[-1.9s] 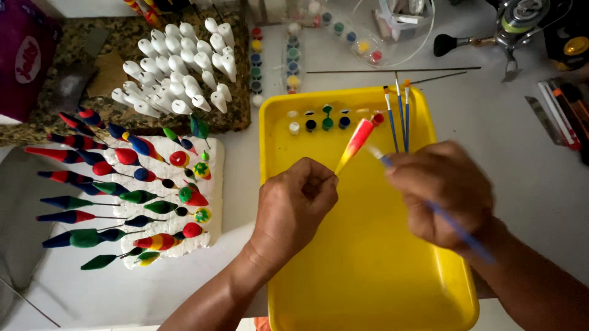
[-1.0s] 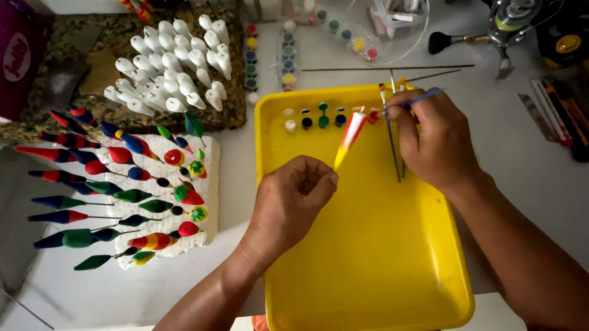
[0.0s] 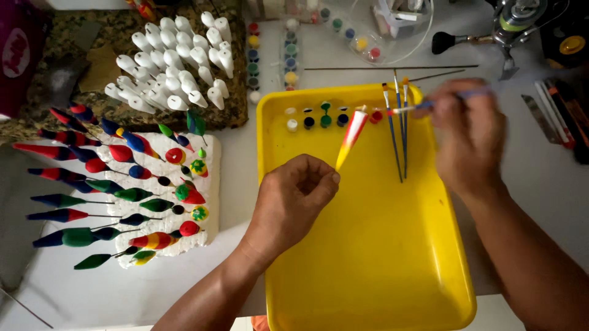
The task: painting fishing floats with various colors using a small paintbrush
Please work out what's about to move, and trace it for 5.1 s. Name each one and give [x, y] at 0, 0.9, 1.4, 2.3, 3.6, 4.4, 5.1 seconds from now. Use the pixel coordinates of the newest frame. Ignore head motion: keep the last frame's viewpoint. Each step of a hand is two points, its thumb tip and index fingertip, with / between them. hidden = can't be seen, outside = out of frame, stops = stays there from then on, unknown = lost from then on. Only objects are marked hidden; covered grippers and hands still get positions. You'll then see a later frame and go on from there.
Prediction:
blue-handled paintbrush: [456, 97] [424, 193] [434, 195] [426, 202] [407, 214] [416, 219] [504, 166]
right hand: [446, 101]/[436, 97] [407, 171]/[395, 165] [415, 178]/[408, 168] [411, 176]/[399, 173] [398, 206]/[377, 188] [398, 198]/[382, 196] [480, 149]/[474, 148]

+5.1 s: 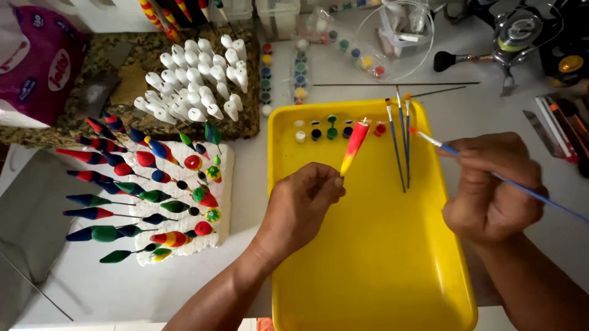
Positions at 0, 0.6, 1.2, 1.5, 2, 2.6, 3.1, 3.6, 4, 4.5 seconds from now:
red and yellow fishing float: [354, 145] [359, 150] [361, 150] [358, 149] [330, 127] [328, 125] [341, 133] [358, 148] [364, 152] [367, 156]
blue-handled paintbrush: [495, 175] [405, 216] [436, 198] [471, 157] [420, 134] [404, 137] [457, 164] [457, 190] [466, 173] [475, 182]
left hand: [339, 181]/[338, 187] [340, 187]/[334, 192] [341, 188]/[335, 193] [342, 186]/[337, 191] [324, 166]/[325, 174] [325, 165]/[326, 171] [332, 172]/[334, 179] [342, 186]/[339, 190] [343, 188]/[339, 193] [344, 192]/[341, 197]
right hand: [473, 159]/[467, 158] [405, 202]/[381, 192] [415, 178]/[405, 172] [455, 158]/[447, 149] [424, 137]/[408, 112] [412, 147]/[397, 121] [434, 145]/[424, 140] [431, 179]/[414, 176] [438, 162]/[428, 156] [450, 163]/[439, 160]

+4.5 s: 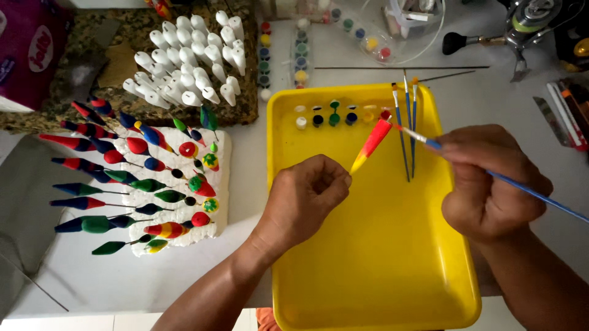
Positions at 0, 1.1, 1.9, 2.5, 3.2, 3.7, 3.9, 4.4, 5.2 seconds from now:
red and yellow fishing float: [372, 143] [360, 134] [362, 136] [367, 139] [368, 140] [367, 141] [367, 141] [369, 143] [364, 140]
blue-handled paintbrush: [490, 172] [513, 148] [419, 222] [462, 202] [467, 209] [454, 198] [479, 185] [476, 185] [501, 164]
right hand: [464, 151]/[451, 148] [490, 139]/[476, 134] [395, 199]/[391, 195] [425, 185]/[415, 180] [440, 183]/[424, 183] [419, 183]/[406, 179] [449, 164]/[438, 156] [442, 173]/[430, 171] [478, 147]/[467, 144]

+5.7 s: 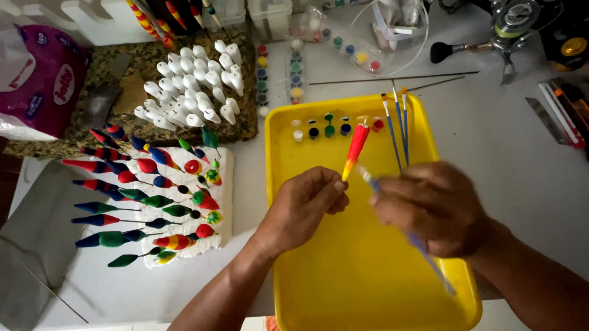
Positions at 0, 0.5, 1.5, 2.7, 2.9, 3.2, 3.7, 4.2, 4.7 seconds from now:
red and yellow fishing float: [355, 150] [360, 152] [359, 151] [362, 151] [361, 151] [361, 155] [363, 151] [364, 152] [365, 161]
blue-handled paintbrush: [405, 228] [449, 204] [479, 205] [438, 198] [457, 188] [435, 182] [442, 183] [458, 175] [513, 156]
right hand: [387, 211]/[379, 211] [427, 191]/[418, 179] [455, 187]/[446, 178] [412, 179]/[398, 182] [434, 166]/[424, 168] [406, 172]/[400, 167] [414, 171]/[407, 165] [438, 162]/[428, 160] [493, 154]/[471, 153]

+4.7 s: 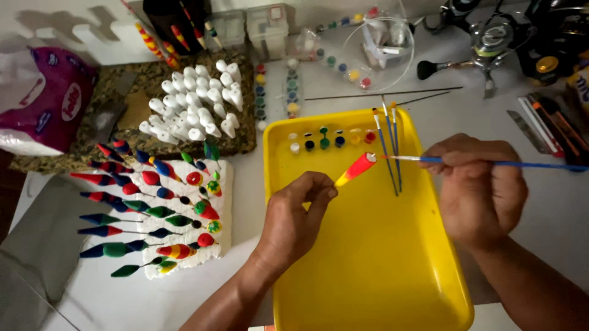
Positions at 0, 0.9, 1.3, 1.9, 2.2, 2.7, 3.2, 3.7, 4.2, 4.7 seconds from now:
red and yellow fishing float: [355, 170] [362, 178] [353, 170] [355, 184] [352, 181] [351, 175] [354, 178] [356, 176] [356, 173] [357, 170]
blue-handled paintbrush: [486, 163] [487, 154] [466, 130] [395, 122] [394, 121] [440, 121] [482, 154] [477, 143] [463, 181] [455, 219]
right hand: [468, 162]/[449, 161] [470, 162]/[452, 164] [440, 132]/[428, 130] [377, 130]/[378, 128] [376, 130]/[378, 127] [444, 114]/[440, 115] [459, 163]/[444, 160] [462, 150]/[442, 149] [468, 172]/[459, 185] [417, 202]/[425, 185]

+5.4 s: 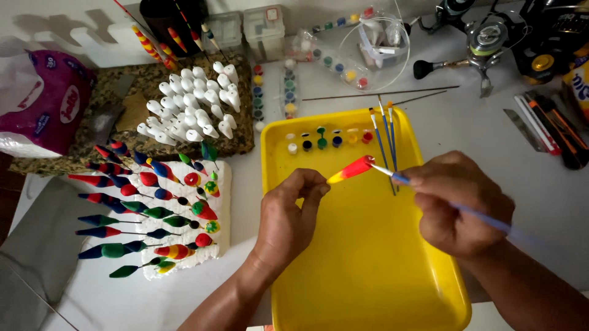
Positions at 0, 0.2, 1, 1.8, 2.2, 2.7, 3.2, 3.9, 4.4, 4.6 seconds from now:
blue-handled paintbrush: [458, 208] [475, 197] [483, 158] [488, 177] [480, 183] [449, 194] [430, 199] [433, 185] [441, 175] [430, 187]
left hand: [323, 188]/[323, 185] [323, 188]/[324, 186] [328, 191]/[330, 191] [325, 190]/[324, 188] [326, 192]/[324, 191] [334, 194]/[335, 201] [333, 193]/[332, 199] stops
right hand: [425, 187]/[417, 182] [432, 186]/[426, 178] [465, 162]/[443, 160] [483, 175]/[466, 173] [453, 177]/[439, 174] [420, 185]/[411, 177] [406, 188]/[395, 181] [408, 182]/[393, 177] [420, 165]/[410, 158] [402, 182]/[394, 175]

